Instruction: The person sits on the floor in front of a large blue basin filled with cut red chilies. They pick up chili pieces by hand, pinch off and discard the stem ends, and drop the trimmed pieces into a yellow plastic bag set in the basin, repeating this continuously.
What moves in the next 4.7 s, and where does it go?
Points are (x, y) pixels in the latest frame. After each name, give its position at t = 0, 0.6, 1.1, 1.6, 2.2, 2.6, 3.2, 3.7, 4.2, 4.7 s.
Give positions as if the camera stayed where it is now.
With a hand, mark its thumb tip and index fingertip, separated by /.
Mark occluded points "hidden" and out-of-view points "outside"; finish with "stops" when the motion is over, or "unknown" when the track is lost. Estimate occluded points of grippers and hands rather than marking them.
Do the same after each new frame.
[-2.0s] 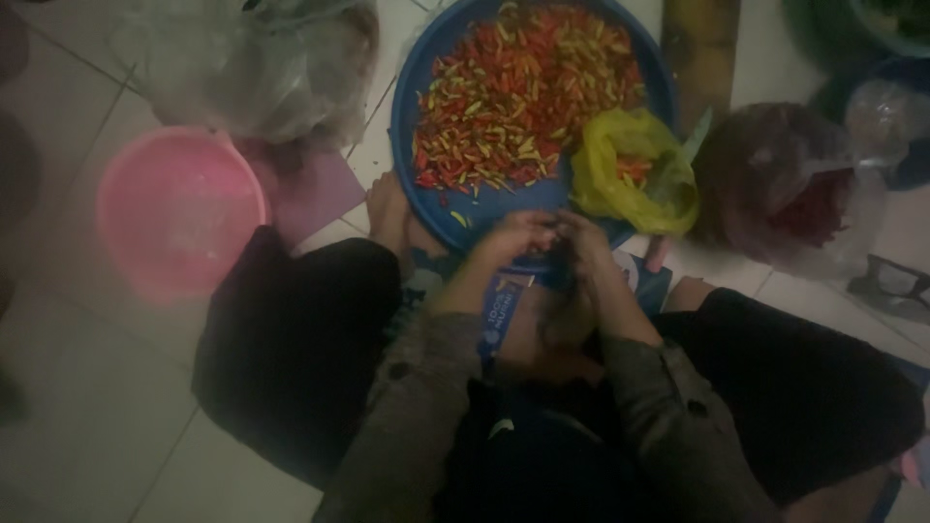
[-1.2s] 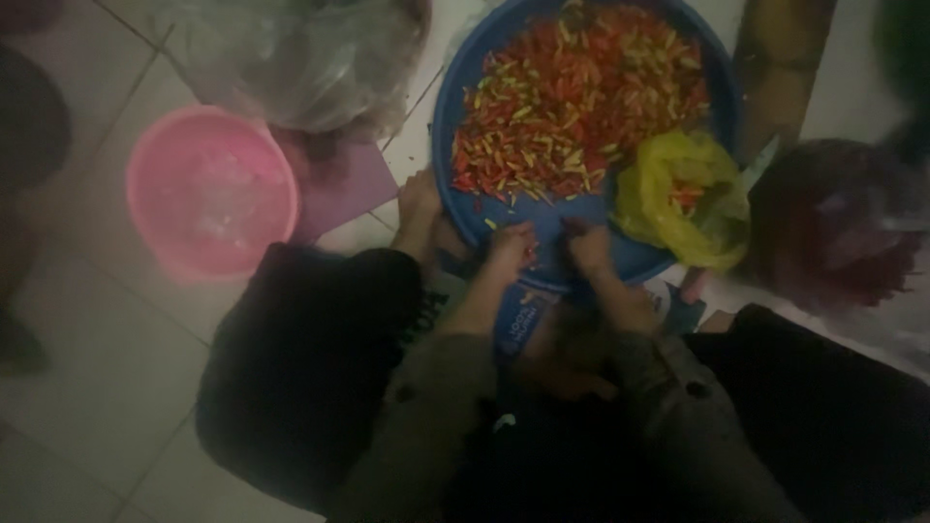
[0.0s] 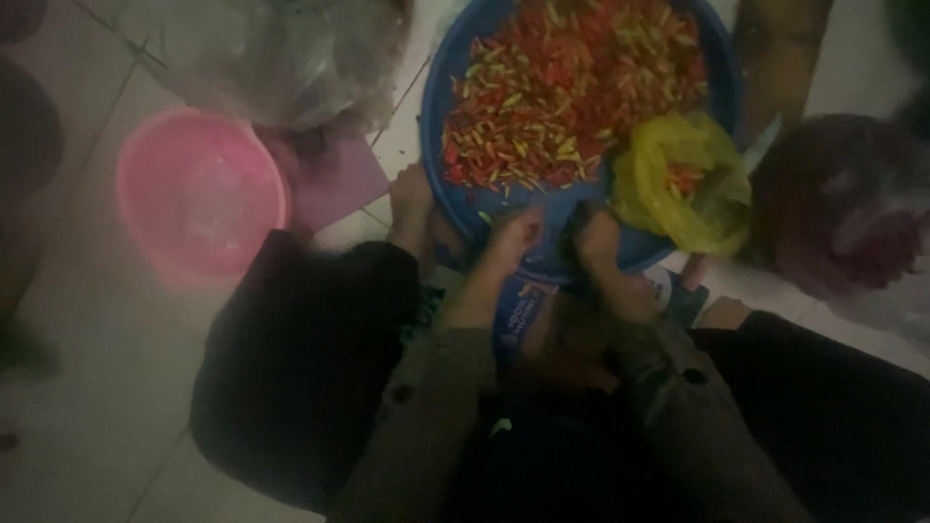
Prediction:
handful of small chilies: (532, 232) (566, 198) (561, 187) (507, 194) (574, 203) (538, 231) (645, 162) hidden hidden hidden
handful of small chilies: hidden hidden hidden hidden hidden hidden hidden (500, 174) (537, 179) (561, 175)
left hand: (538, 206)/(541, 208) (582, 180)/(586, 187) (572, 170)/(576, 158) (509, 157)/(513, 159) (588, 184)/(589, 180) (556, 207)/(561, 207) (669, 125)/(684, 131) (504, 152)/(508, 143) (544, 156)/(548, 165) (573, 158)/(577, 151)
right hand: (574, 216)/(577, 203) (574, 198)/(576, 170) (594, 195)/(592, 176) (563, 213)/(560, 205) (592, 187)/(588, 183) (570, 214)/(559, 203) (561, 218)/(562, 209) (549, 183)/(549, 170) (565, 165)/(563, 142) (584, 166)/(582, 150)

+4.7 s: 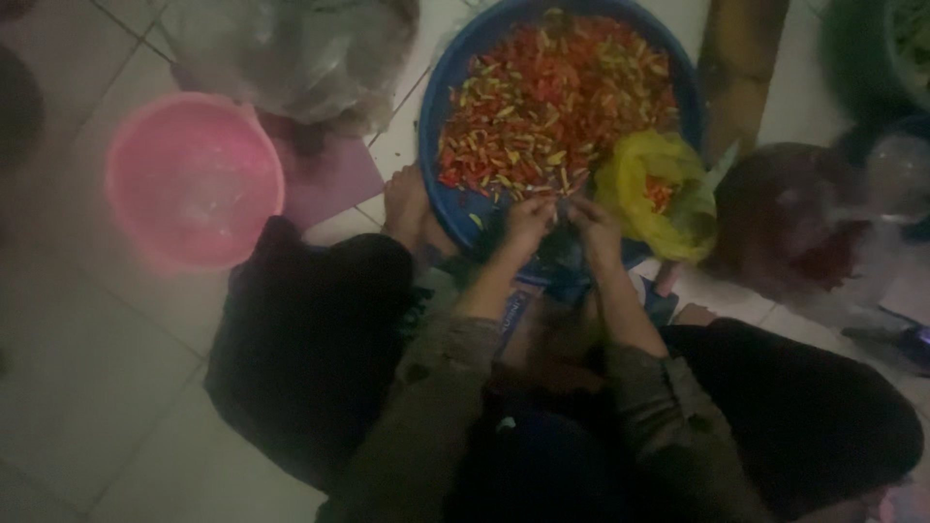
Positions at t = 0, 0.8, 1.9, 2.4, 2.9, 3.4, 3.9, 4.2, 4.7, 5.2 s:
handful of small chilies: (548, 212) (501, 230) (535, 219) (542, 211) (521, 223) (499, 244) (512, 249) (483, 250) (492, 222) (551, 206)
left hand: (560, 197)/(563, 190) (512, 215)/(519, 202) (548, 198)/(555, 202) (553, 201)/(553, 192) (519, 196)/(522, 194) (502, 222)/(507, 212) (518, 227)/(523, 220) (493, 226)/(491, 232) (502, 196)/(502, 201) (563, 194)/(566, 185)
right hand: (569, 205)/(566, 189) (552, 214)/(551, 206) (550, 215)/(543, 213) (550, 209)/(549, 188) (546, 219)/(542, 218) (529, 201)/(534, 179) (531, 213)/(535, 208) (521, 216)/(519, 209) (519, 200)/(519, 189) (565, 204)/(564, 184)

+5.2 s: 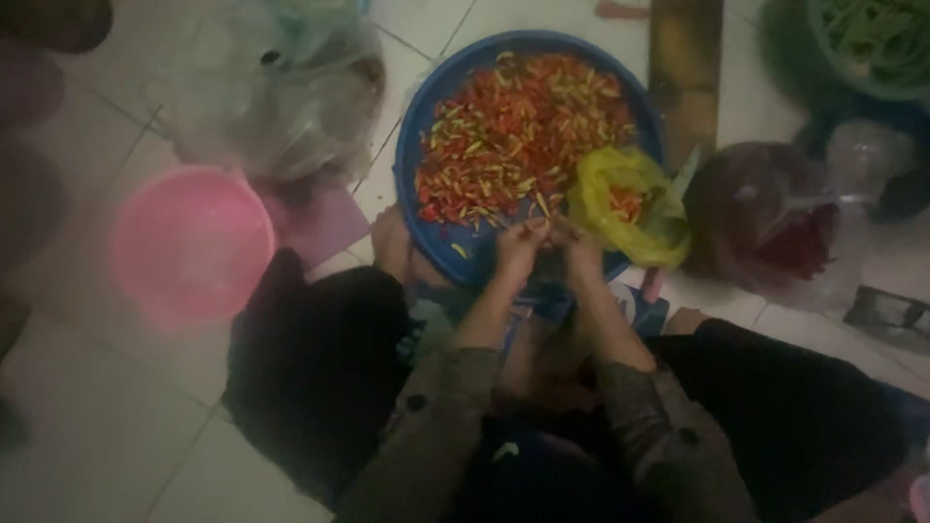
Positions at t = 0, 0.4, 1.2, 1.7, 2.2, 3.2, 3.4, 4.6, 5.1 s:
handful of small chilies: (538, 230) (508, 242) (518, 268) (532, 263) (528, 279) (502, 268) (499, 275) (516, 269) (509, 284)
left hand: (547, 217)/(550, 208) (512, 221)/(515, 214) (515, 240)/(524, 239) (543, 252)/(544, 241) (531, 249)/(536, 249) (500, 242)/(507, 238) (508, 248)/(508, 244) (519, 252)/(519, 249) (512, 263)/(512, 259)
right hand: (551, 225)/(547, 207) (557, 249)/(557, 245) (541, 227)/(533, 223) (541, 256)/(536, 246) (538, 270)/(526, 260) (529, 231)/(533, 222) (533, 233)/(541, 232) (554, 248)/(558, 239) (544, 247)/(548, 233)

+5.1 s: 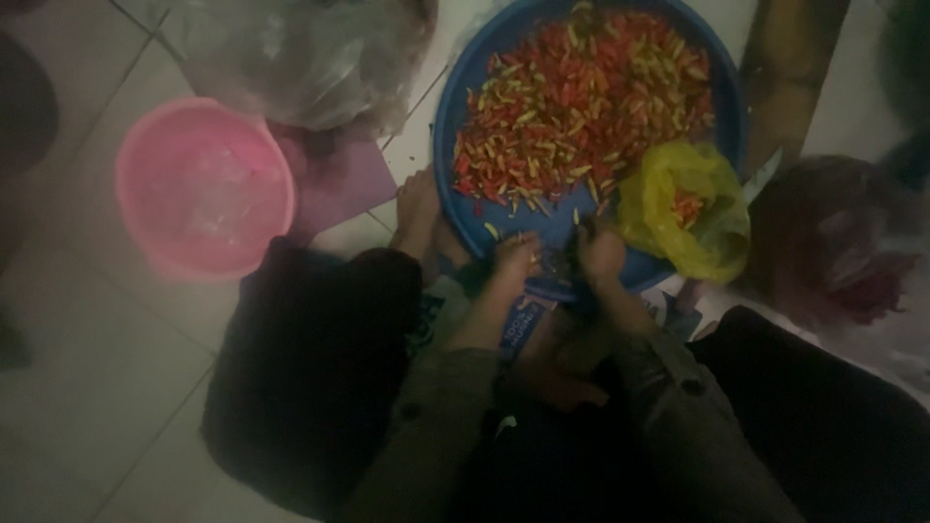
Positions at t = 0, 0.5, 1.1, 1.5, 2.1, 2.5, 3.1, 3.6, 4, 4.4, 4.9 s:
handful of small chilies: (532, 257) (545, 228) (560, 238) (512, 233) (541, 232) (541, 234) (595, 213) (648, 197) hidden hidden hidden
left hand: (539, 236)/(540, 231) (560, 209)/(558, 211) (565, 203)/(574, 207) (509, 196)/(512, 208) (548, 210)/(547, 203) (557, 220)/(560, 215) (617, 197)/(622, 193) (650, 172)/(655, 173) (485, 168)/(489, 168) (498, 222)/(498, 224) (498, 196)/(500, 185)
right hand: (576, 223)/(583, 208) (552, 222)/(556, 216) (579, 216)/(574, 204) (542, 202)/(539, 190) (553, 219)/(549, 212) (560, 214)/(560, 206) (576, 241)/(564, 229) (566, 245)/(570, 243) (544, 266)/(543, 257) (522, 270)/(516, 250) (494, 257)/(491, 238)

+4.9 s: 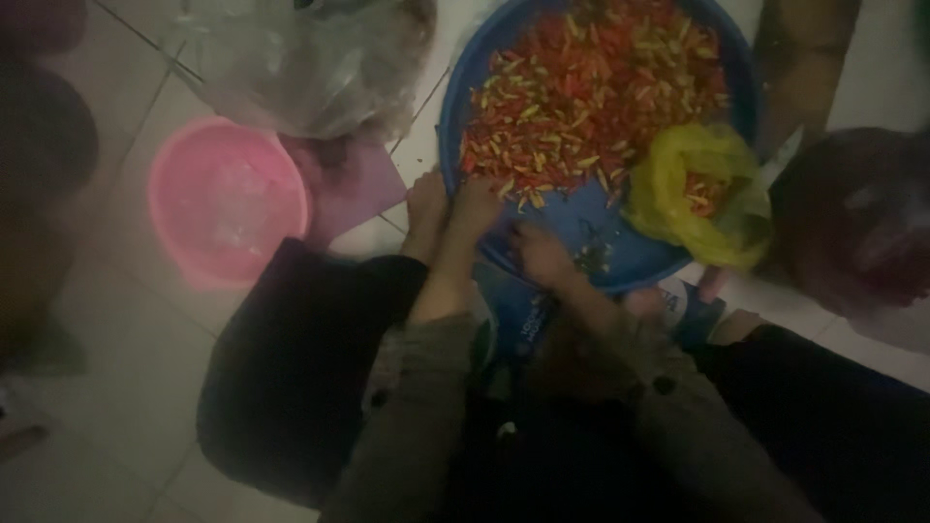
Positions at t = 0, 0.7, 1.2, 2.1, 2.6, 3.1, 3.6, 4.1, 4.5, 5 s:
handful of small chilies: hidden (589, 230) (607, 236) (574, 237) (595, 249) (614, 221) (714, 208) hidden hidden hidden
left hand: (510, 192)/(512, 181) (593, 234)/(576, 236) (602, 259)/(596, 262) (574, 229)/(575, 224) (607, 264)/(614, 264) (592, 266)/(589, 261) (614, 198)/(614, 196) (592, 194)/(601, 201) (604, 195)/(616, 210) (598, 270)/(600, 244)
right hand: (510, 254)/(507, 234) (600, 219)/(590, 222) (618, 217)/(615, 203) (580, 219)/(572, 209) (595, 229)/(583, 231) (618, 215)/(618, 231) (700, 216)/(705, 201) (591, 207)/(588, 197) (620, 217)/(609, 214) (641, 174)/(644, 162)

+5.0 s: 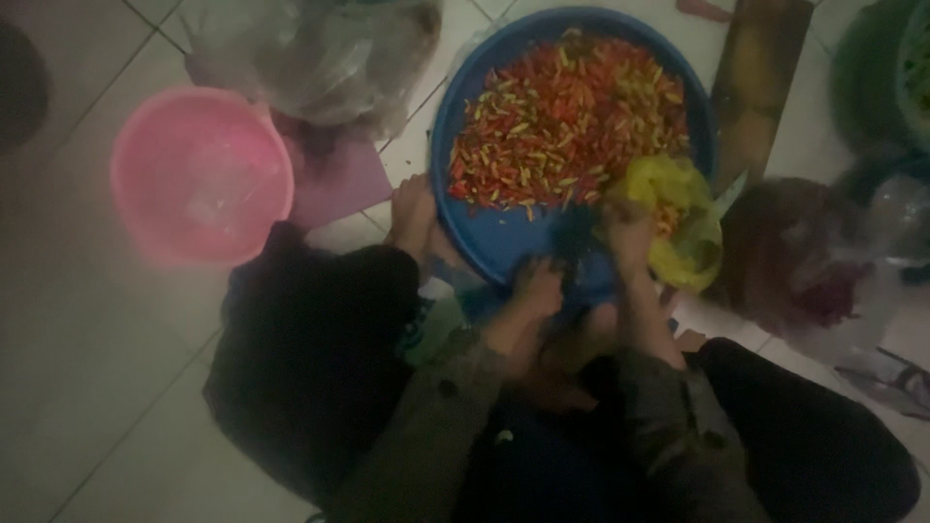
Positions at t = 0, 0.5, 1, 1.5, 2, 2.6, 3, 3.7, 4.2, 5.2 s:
handful of small chilies: hidden hidden (546, 226) (565, 247) (510, 243) (521, 217) (537, 255) (511, 251) (516, 243) (539, 256)
left hand: (562, 290)/(565, 266) (536, 251)/(535, 251) (552, 210)/(550, 201) (570, 228)/(574, 221) (514, 220)/(514, 205) (532, 205)/(532, 200) (542, 226)/(546, 231) (514, 232)/(516, 222) (527, 227)/(528, 220) (553, 233)/(563, 231)
right hand: (607, 203)/(609, 194) (553, 180)/(575, 157) (560, 211)/(552, 213) (575, 235)/(574, 221) (554, 194)/(562, 192) (542, 203)/(547, 197) (554, 251)/(547, 244) (550, 205)/(556, 191) (548, 213)/(548, 219) (552, 251)/(545, 243)

